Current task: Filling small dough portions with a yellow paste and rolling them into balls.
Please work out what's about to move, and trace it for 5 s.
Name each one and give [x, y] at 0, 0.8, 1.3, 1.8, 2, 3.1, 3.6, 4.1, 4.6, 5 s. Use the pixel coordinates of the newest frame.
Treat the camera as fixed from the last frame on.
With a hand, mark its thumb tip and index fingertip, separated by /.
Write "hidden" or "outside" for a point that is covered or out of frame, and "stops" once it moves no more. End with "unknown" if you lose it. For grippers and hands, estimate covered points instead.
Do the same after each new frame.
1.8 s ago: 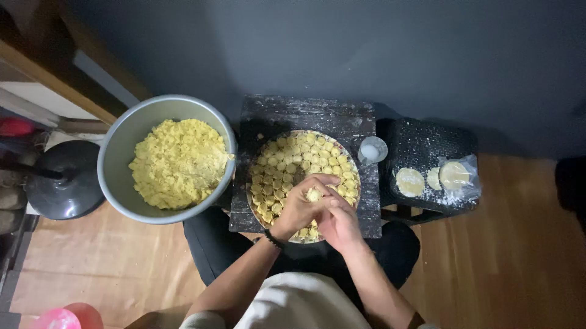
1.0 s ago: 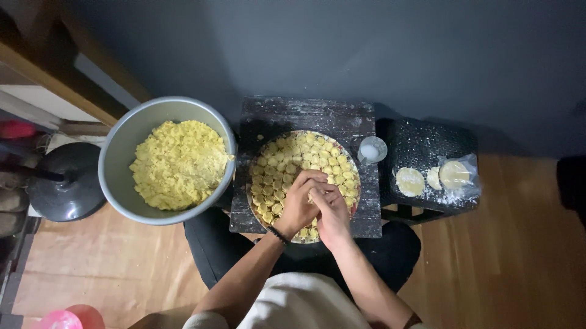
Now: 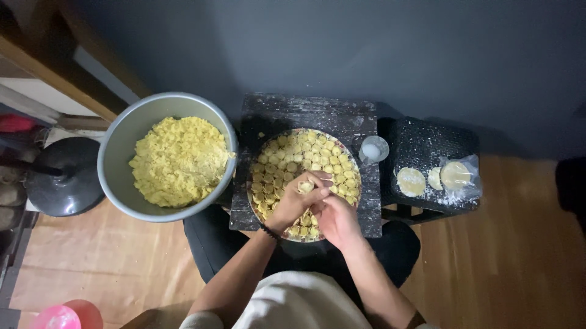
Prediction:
small yellow filled dumpling: [306, 186] [309, 198] [307, 189] [310, 193] [310, 195] [313, 185] [317, 210] [300, 175] [299, 158] hidden
left hand: [331, 190]/[323, 186] [332, 192]/[322, 192] [332, 197]/[324, 191] [330, 192]/[319, 190] [330, 197]/[320, 192] [333, 187]/[322, 186] [330, 220]/[325, 189] [270, 199]/[265, 182] [266, 203]/[267, 198] [285, 189]/[279, 174]
right hand: [322, 192]/[324, 190] [308, 193]/[312, 182] [329, 193]/[322, 184] [310, 190]/[314, 175] [312, 192]/[317, 175] [339, 180]/[323, 181] [315, 196]/[319, 188] [298, 184]/[296, 175] [300, 176]/[298, 163] [269, 176]/[274, 159]

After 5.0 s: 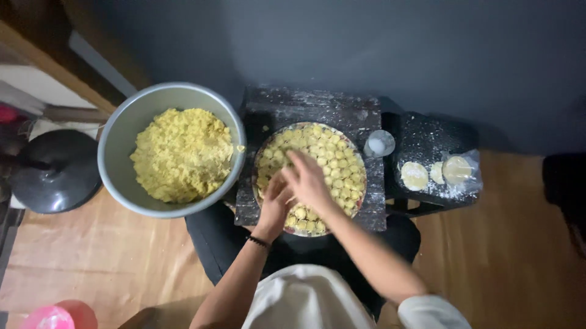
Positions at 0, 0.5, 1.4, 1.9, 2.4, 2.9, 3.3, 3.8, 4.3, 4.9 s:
small stack of round dough wrappers: hidden hidden [417, 174] [416, 171] [441, 178] [380, 192] [382, 200] [383, 198] [392, 193] [392, 193]
single round dough wrapper: hidden hidden hidden hidden hidden hidden hidden hidden [377, 189] [361, 197]
left hand: [295, 182]/[286, 168] [382, 222]/[378, 179] [370, 197]/[366, 212] [337, 213]/[338, 198] [348, 213]/[350, 207] [364, 193]/[362, 191] [361, 210]/[359, 206] [359, 222]/[359, 216] [364, 214]/[363, 209] [361, 194]/[359, 185]
right hand: [279, 169]/[283, 152] [372, 168]/[348, 152] [415, 189]/[412, 184] [402, 180]/[412, 174] [447, 181]/[444, 181] [378, 187]/[375, 182] [380, 193]/[378, 193] [376, 197]/[381, 192] [382, 195]/[386, 194] [370, 195]/[370, 185]

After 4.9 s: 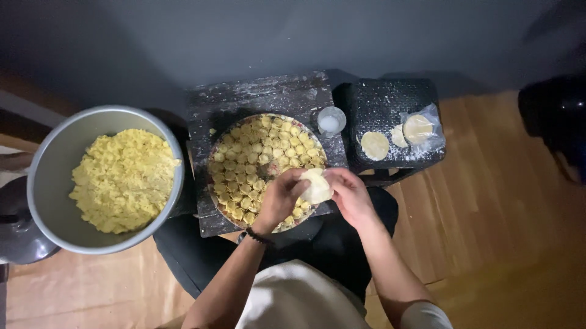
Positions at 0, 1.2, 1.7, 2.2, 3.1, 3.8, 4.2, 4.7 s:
single round dough wrapper: [316, 186] [311, 186] [307, 191] [307, 195] [306, 189] [306, 186] [298, 187] [303, 197]
left hand: [311, 184]/[309, 174] [315, 195]/[312, 179] [305, 186]/[305, 182] [305, 189]/[308, 184] [306, 196]/[300, 176] [312, 193]/[306, 175] [303, 192]/[291, 167] [309, 196]/[307, 182]
right hand: [326, 180]/[325, 170] [319, 186]/[321, 178] [315, 184]/[318, 169] [312, 181]/[314, 178] [318, 183]/[324, 163] [323, 180]/[327, 163] [310, 192]/[313, 184] [315, 192]/[314, 185]

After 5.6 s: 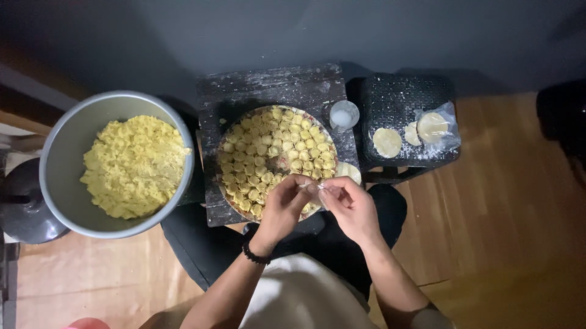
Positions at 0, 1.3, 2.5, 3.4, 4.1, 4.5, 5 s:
single round dough wrapper: [313, 190] [322, 199] [314, 194] [345, 170] [307, 186] [306, 186] [299, 188]
left hand: [317, 189]/[319, 186] [312, 199]/[313, 197] [313, 204]/[312, 205] [309, 202]/[311, 196] [306, 182]/[303, 179] [307, 193]/[304, 179] [300, 183]/[301, 178]
right hand: [323, 194]/[325, 186] [315, 199]/[318, 198] [319, 195]/[307, 189] [352, 164]/[356, 162] [313, 184]/[313, 174] [310, 174]/[310, 169] [303, 177]/[301, 162]

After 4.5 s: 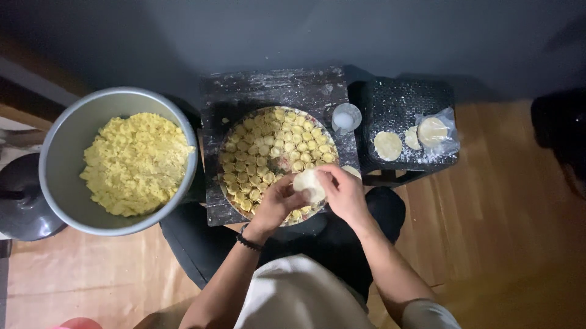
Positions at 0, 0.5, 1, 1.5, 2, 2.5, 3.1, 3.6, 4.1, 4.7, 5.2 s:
single round dough wrapper: [309, 186] [303, 188] [284, 180] [290, 176] [292, 180] [288, 173] [282, 171] [283, 170] [284, 168] [285, 168] [288, 177]
metal spoon: [340, 129] [340, 129] [341, 127] [354, 127] [299, 172] [303, 162] [301, 170] [309, 167] [318, 160] [321, 161] [296, 172]
left hand: [310, 193]/[308, 179] [304, 182]/[305, 178] [283, 175]/[281, 166] [284, 175]/[287, 160] [292, 177]/[294, 160] [290, 179]/[288, 159] [286, 177]/[283, 155] [286, 180]/[283, 157] [284, 180]/[281, 154] [285, 180]/[283, 158] [294, 185]/[294, 169]
right hand: [314, 174]/[314, 169] [308, 177]/[305, 162] [346, 117]/[331, 128] [370, 149]/[367, 139] [317, 184]/[313, 181] [319, 174]/[313, 174] [320, 183]/[314, 183] [325, 182]/[318, 181] [331, 177]/[327, 173] [335, 179]/[330, 173] [314, 186]/[307, 182]

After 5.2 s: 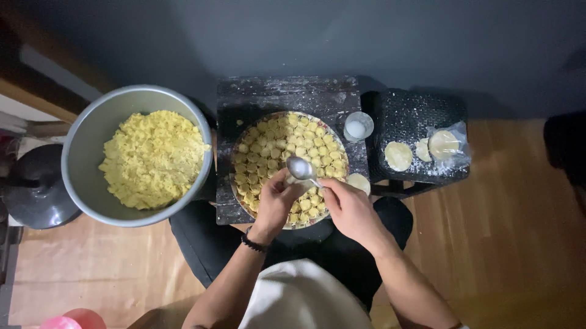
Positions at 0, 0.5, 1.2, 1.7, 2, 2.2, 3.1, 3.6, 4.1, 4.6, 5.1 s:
single round dough wrapper: [299, 180] [293, 173] [297, 173] [296, 173] [304, 178] [304, 185] [312, 192] [295, 176] [289, 173] stops
metal spoon: [308, 175] [316, 172] [323, 162] [317, 159] [319, 158] [324, 159] [311, 157] [320, 181] [318, 174] [327, 165] [330, 178]
left hand: [304, 188]/[305, 172] [298, 181]/[296, 169] [303, 183]/[296, 159] [303, 188]/[297, 163] [307, 189]/[307, 172] [312, 185]/[312, 169] [310, 185]/[318, 183] [295, 174]/[298, 167] [286, 174]/[289, 165] [291, 176]/[293, 167] [286, 173]/[289, 168]
right hand: [325, 190]/[317, 186] [328, 190]/[324, 185] [305, 183]/[309, 185] [304, 182]/[304, 175] [308, 185]/[306, 168] [308, 185]/[307, 166] [317, 193]/[327, 184] [337, 193]/[335, 200] [334, 190]/[321, 189] [341, 181]/[331, 176] [341, 196]/[331, 195]

